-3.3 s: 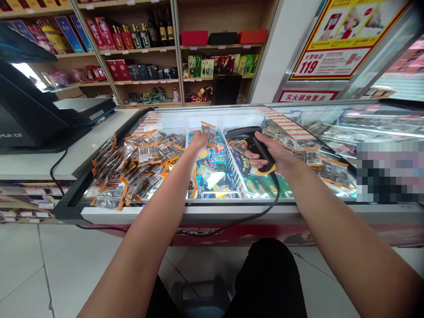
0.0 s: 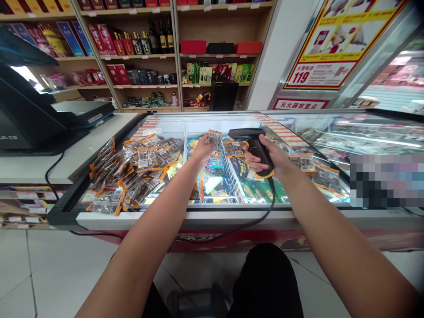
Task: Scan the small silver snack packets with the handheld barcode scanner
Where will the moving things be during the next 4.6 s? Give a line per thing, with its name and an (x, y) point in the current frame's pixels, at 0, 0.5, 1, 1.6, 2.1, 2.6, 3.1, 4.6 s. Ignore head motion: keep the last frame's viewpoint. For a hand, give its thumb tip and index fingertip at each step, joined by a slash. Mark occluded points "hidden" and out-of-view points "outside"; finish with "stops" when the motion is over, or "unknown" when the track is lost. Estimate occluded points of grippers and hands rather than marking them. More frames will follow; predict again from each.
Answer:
black and yellow barcode scanner: (255, 145) (255, 145) (256, 145) (255, 145) (254, 145) (250, 150) (247, 153) (250, 149)
silver snack packet with orange edges: (215, 141) (215, 144) (227, 150) stops
silver snack packet with orange edges: hidden hidden hidden hidden hidden (200, 140) (202, 137) (214, 148)
left hand: (216, 149)/(218, 136) (218, 148)/(216, 137) (222, 158)/(222, 151) (192, 150)/(181, 144) (193, 150)/(192, 147) (202, 147)/(197, 136) (201, 137)/(199, 127) (198, 165)/(198, 153)
right hand: (255, 132)/(246, 150) (255, 133)/(247, 149) (254, 133)/(248, 148) (254, 135)/(247, 148) (253, 135)/(247, 148) (250, 139)/(246, 153) (247, 144)/(243, 159) (249, 138)/(247, 154)

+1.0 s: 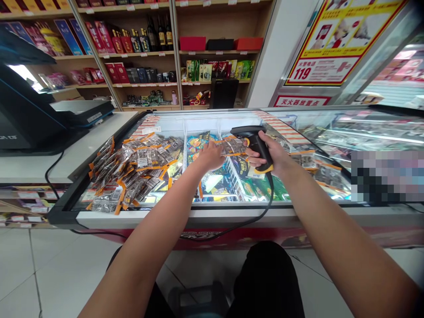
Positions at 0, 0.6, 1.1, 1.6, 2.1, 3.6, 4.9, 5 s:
black and yellow barcode scanner: (256, 142) (255, 142) (254, 143) (250, 147) (247, 151) (250, 146) stops
silver snack packet with orange edges: hidden hidden hidden (200, 138) (202, 135) (213, 146) hidden hidden
silver snack packet with orange edges: hidden hidden hidden hidden hidden (193, 164) (207, 142) (207, 141)
left hand: (222, 156)/(222, 149) (192, 148)/(180, 142) (192, 148)/(192, 145) (201, 145)/(197, 134) (201, 135)/(199, 125) (198, 163)/(197, 151) (205, 146)/(201, 139) (203, 148)/(200, 144)
right hand: (254, 130)/(248, 145) (254, 132)/(247, 146) (253, 132)/(247, 145) (250, 136)/(246, 150) (247, 142)/(243, 157) (249, 135)/(247, 151) stops

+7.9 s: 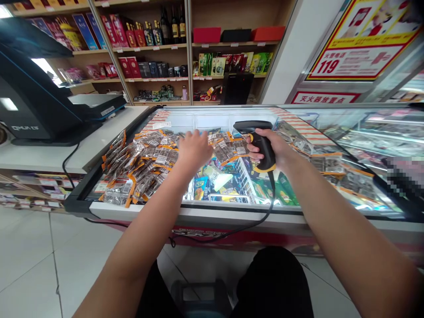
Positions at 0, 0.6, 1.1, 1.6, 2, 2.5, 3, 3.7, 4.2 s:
black and yellow barcode scanner: (260, 139) (257, 140) (254, 144) (245, 140) (255, 136) (253, 139) (256, 138) stops
silver snack packet with orange edges: hidden hidden (206, 145) (225, 154) (232, 140) (214, 129) (216, 132) (216, 137) (216, 137)
left hand: (209, 147)/(207, 140) (181, 150)/(188, 144) (202, 126)/(204, 122) (222, 128)/(218, 128) (225, 143)/(223, 143) (213, 140)/(207, 138) (218, 141)/(212, 135) (185, 144)/(177, 140) (203, 149)/(199, 143)
right hand: (250, 131)/(251, 140) (248, 132)/(249, 141) (242, 137)/(245, 144) (228, 148)/(235, 141) (240, 135)/(246, 136) (242, 139)/(245, 142) (245, 139)/(246, 142) stops

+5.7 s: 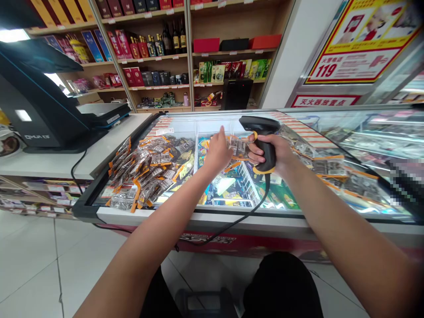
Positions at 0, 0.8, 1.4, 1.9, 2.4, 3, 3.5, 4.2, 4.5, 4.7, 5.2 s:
black and yellow barcode scanner: (264, 139) (259, 142) (260, 142) (260, 142) (250, 155) (246, 159) (250, 154) stops
silver snack packet with orange edges: hidden (184, 145) (188, 146) (187, 146) (190, 152) (200, 150) (202, 132) (202, 149) (199, 149) (199, 149) hidden
silver snack packet with orange edges: hidden hidden hidden hidden hidden hidden hidden hidden hidden (185, 167) (195, 155)
left hand: (229, 147)/(225, 129) (180, 149)/(170, 142) (186, 150)/(187, 153) (191, 146)/(181, 145) (190, 142)/(192, 139) (201, 152)/(194, 148) (201, 134)/(194, 133) (199, 152)/(201, 155) (186, 158)/(193, 153) (173, 173)/(188, 164) (194, 163)/(194, 158)
right hand: (253, 137)/(254, 141) (248, 142)/(250, 144) (249, 142)/(251, 143) (249, 142)/(250, 144) (238, 157)/(240, 159) (235, 162)/(238, 164) (240, 151)/(242, 160) (239, 148)/(242, 154) stops

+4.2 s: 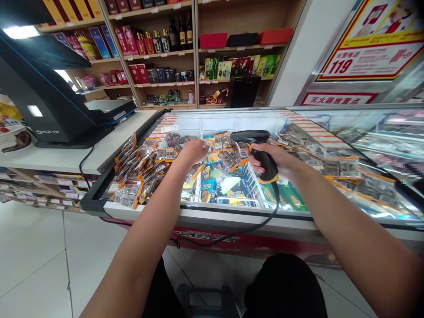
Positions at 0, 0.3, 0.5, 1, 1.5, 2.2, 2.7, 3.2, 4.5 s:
black and yellow barcode scanner: (258, 150) (260, 150) (259, 150) (259, 150) (256, 156) (258, 155) (257, 156) (259, 154) (252, 158)
silver snack packet with orange edges: hidden hidden (191, 165) (201, 152) (197, 139) (208, 151) (208, 155) (208, 155) hidden
silver snack packet with orange edges: hidden hidden hidden hidden hidden hidden hidden (190, 133) (212, 166)
left hand: (204, 150)/(206, 153) (191, 155)/(199, 150) (178, 171)/(193, 161) (200, 161)/(199, 155) (197, 132)/(195, 132) (198, 144)/(190, 135) (177, 154)/(171, 151) (195, 137)/(185, 119) (179, 170)/(178, 163)
right hand: (246, 147)/(250, 153) (246, 146)/(250, 151) (245, 146)/(249, 151) (245, 147)/(248, 153) (244, 155)/(247, 161) (247, 152)/(246, 159) (244, 153)/(246, 160) (248, 152)/(248, 160) (242, 157)/(244, 163)

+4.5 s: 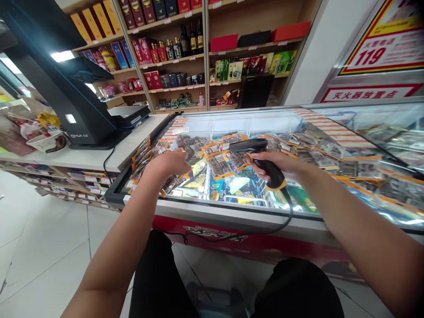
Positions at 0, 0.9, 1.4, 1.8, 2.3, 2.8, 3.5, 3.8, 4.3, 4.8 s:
black and yellow barcode scanner: (259, 157) (260, 158) (262, 156) (262, 157) (260, 158) (261, 158) (259, 164) (258, 163) (267, 151) (265, 152)
silver snack packet with orange edges: hidden (191, 158) (209, 137) (209, 140) (222, 154) (222, 154) hidden hidden hidden hidden
silver snack packet with orange edges: hidden hidden hidden hidden hidden (182, 175) (207, 159) (212, 158) (226, 153) (226, 153)
left hand: (188, 169)/(188, 163) (191, 158)/(195, 160) (208, 141)/(201, 139) (209, 142)/(202, 141) (187, 171)/(189, 167) (189, 172)/(189, 169) (205, 142)/(202, 145) (207, 139)/(204, 143) (216, 125)/(212, 128) (168, 186)/(184, 182)
right hand: (249, 156)/(251, 162) (248, 157)/(252, 163) (251, 156)/(252, 162) (250, 155)/(254, 163) (247, 156)/(252, 162) (248, 157)/(252, 163) (248, 165)/(253, 172) (250, 163)/(253, 169) (254, 147)/(259, 152) (254, 149)/(256, 154)

